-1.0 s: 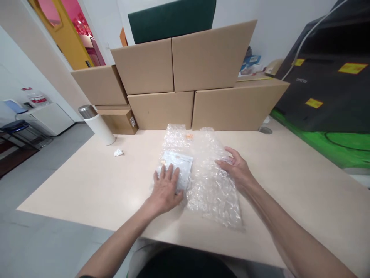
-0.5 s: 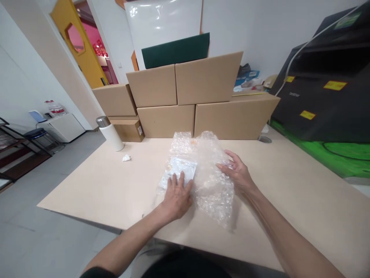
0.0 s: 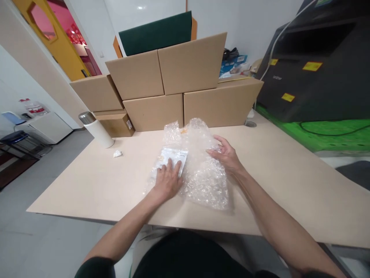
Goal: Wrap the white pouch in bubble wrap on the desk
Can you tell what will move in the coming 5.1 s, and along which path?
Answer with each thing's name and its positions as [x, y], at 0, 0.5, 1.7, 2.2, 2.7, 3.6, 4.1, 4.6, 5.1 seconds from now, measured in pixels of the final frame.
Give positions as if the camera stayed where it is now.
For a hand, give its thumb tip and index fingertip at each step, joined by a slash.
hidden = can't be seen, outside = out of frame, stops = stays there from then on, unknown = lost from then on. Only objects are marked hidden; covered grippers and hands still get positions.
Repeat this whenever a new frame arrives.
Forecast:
white pouch with yellow circles: [171, 164] [158, 153] [158, 172] [155, 171] [179, 165] [187, 172] [221, 170] [220, 172] [213, 185]
clear bubble wrap sheet: [195, 164] [195, 160] [195, 164] [192, 164] [199, 159] [207, 160] [222, 162] [222, 166] [212, 179]
left hand: [180, 178]/[178, 163] [147, 160]/[149, 153] [143, 182]/[142, 175] [143, 180]/[143, 177] [187, 186]/[191, 169] [185, 179]/[176, 159] [240, 207]/[241, 181] [247, 215]/[243, 184] [196, 156]/[198, 146]
right hand: [208, 150]/[213, 137] [215, 148]/[221, 135] [172, 174]/[172, 172] [161, 179]/[161, 179] [184, 171]/[184, 178] [193, 164]/[188, 169] [242, 178]/[237, 175] [226, 158]/[230, 163] [221, 164]/[218, 165]

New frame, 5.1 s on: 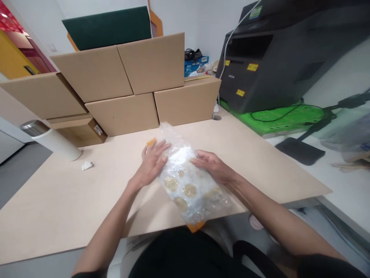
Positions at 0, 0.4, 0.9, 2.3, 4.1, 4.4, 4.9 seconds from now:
white pouch with yellow circles: [188, 181] [168, 165] [170, 162] [170, 160] [170, 161] [169, 162] [168, 170]
clear bubble wrap sheet: [186, 176] [172, 169] [173, 165] [172, 165] [172, 166] [172, 166] [167, 164]
left hand: [169, 157]/[172, 146] [156, 155]/[149, 151] unknown
right hand: [191, 160]/[191, 161] [171, 144]/[178, 151] [167, 162]/[166, 149] [180, 177]/[177, 152] [181, 155]/[182, 156] [180, 159]/[183, 153] [182, 156]/[176, 152]

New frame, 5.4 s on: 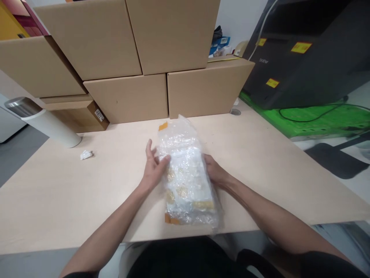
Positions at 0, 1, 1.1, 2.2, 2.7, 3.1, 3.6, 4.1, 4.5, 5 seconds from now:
white pouch with yellow circles: [186, 181] [159, 176] [159, 175] [148, 179] [129, 181] [125, 183] [149, 173] [158, 174] [167, 175] [198, 161]
clear bubble wrap sheet: [186, 174] [187, 168] [188, 167] [179, 169] [177, 168] [173, 168] [172, 165] [180, 161] [184, 167] [199, 154]
left hand: [167, 154]/[151, 139] [161, 205]/[166, 186] [156, 199]/[164, 188] [128, 185]/[126, 194] [108, 189]/[107, 197] [108, 189]/[104, 187] [140, 184]/[150, 175] [160, 183]/[158, 174] [148, 175]/[150, 162] [214, 186]/[212, 168]
right hand: [189, 166]/[188, 165] [198, 153]/[198, 150] [199, 152]/[199, 149] [205, 155]/[213, 156] [208, 144]/[210, 136] [129, 203]/[125, 192] [154, 172]/[146, 183] [160, 176]/[162, 179] [172, 164]/[166, 168] [217, 157]/[213, 154]

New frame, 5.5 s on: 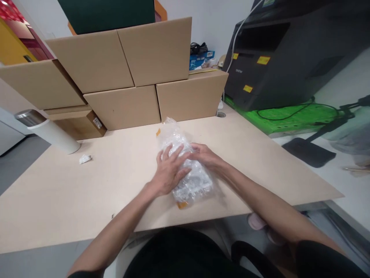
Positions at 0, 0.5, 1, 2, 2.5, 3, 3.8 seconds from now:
white pouch with yellow circles: [186, 170] [177, 186] [170, 162] [160, 210] [170, 187] [170, 163] [167, 162]
clear bubble wrap sheet: [185, 164] [178, 189] [172, 166] [163, 206] [170, 187] [172, 167] [168, 167]
left hand: [189, 168]/[189, 153] [146, 147]/[172, 148] [152, 151]/[165, 151] [161, 170]/[156, 175] unknown
right hand: [184, 155]/[183, 151] [177, 162]/[175, 157] unknown

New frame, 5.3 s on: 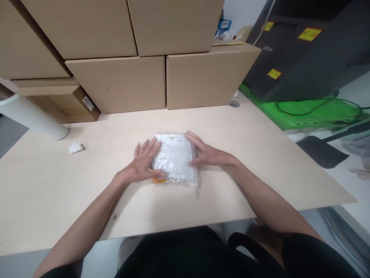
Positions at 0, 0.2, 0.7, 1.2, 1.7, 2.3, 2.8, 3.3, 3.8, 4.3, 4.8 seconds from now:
white pouch with yellow circles: [174, 156] [175, 158] [173, 155] [159, 160] [140, 165] [141, 176] [125, 193] [133, 190] [154, 189] [147, 191] [128, 182]
clear bubble wrap sheet: [176, 161] [177, 162] [176, 158] [171, 155] [164, 158] [166, 161] [164, 164] [160, 162] [175, 165] stops
left hand: [165, 174]/[162, 142] [174, 184]/[174, 148] [177, 170]/[181, 154] [133, 153]/[141, 142] [119, 176]/[133, 158] [127, 201]/[107, 190] [95, 212]/[81, 211] [113, 217]/[107, 199] [134, 209]/[129, 195] [132, 210]/[131, 213] [106, 193]/[108, 198]
right hand: [188, 165]/[183, 135] [198, 141]/[195, 137] [194, 153]/[188, 142] [194, 149]/[191, 144] [201, 139]/[199, 131] [182, 167]/[181, 159] [193, 154]/[193, 142] unknown

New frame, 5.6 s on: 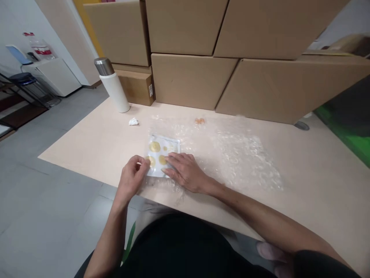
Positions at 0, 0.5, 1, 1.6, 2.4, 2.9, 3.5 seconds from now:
white pouch with yellow circles: [163, 156] [201, 152] [198, 154] [245, 146] [246, 152] [248, 164] [217, 149]
clear bubble wrap sheet: [211, 154] [218, 144] [217, 150] [230, 138] [232, 146] [232, 169] [212, 153]
left hand: [150, 159]/[146, 166] [211, 174]/[208, 165] [192, 162]/[183, 148] [262, 167]/[257, 145] [259, 165]/[258, 146] [208, 125]/[231, 143] [210, 145]/[207, 133]
right hand: [164, 170]/[163, 161] [214, 154]/[205, 156] [204, 158]/[201, 163] [258, 152]/[246, 148] [249, 142]/[250, 141] [274, 146]/[264, 144] [230, 146]/[225, 137]

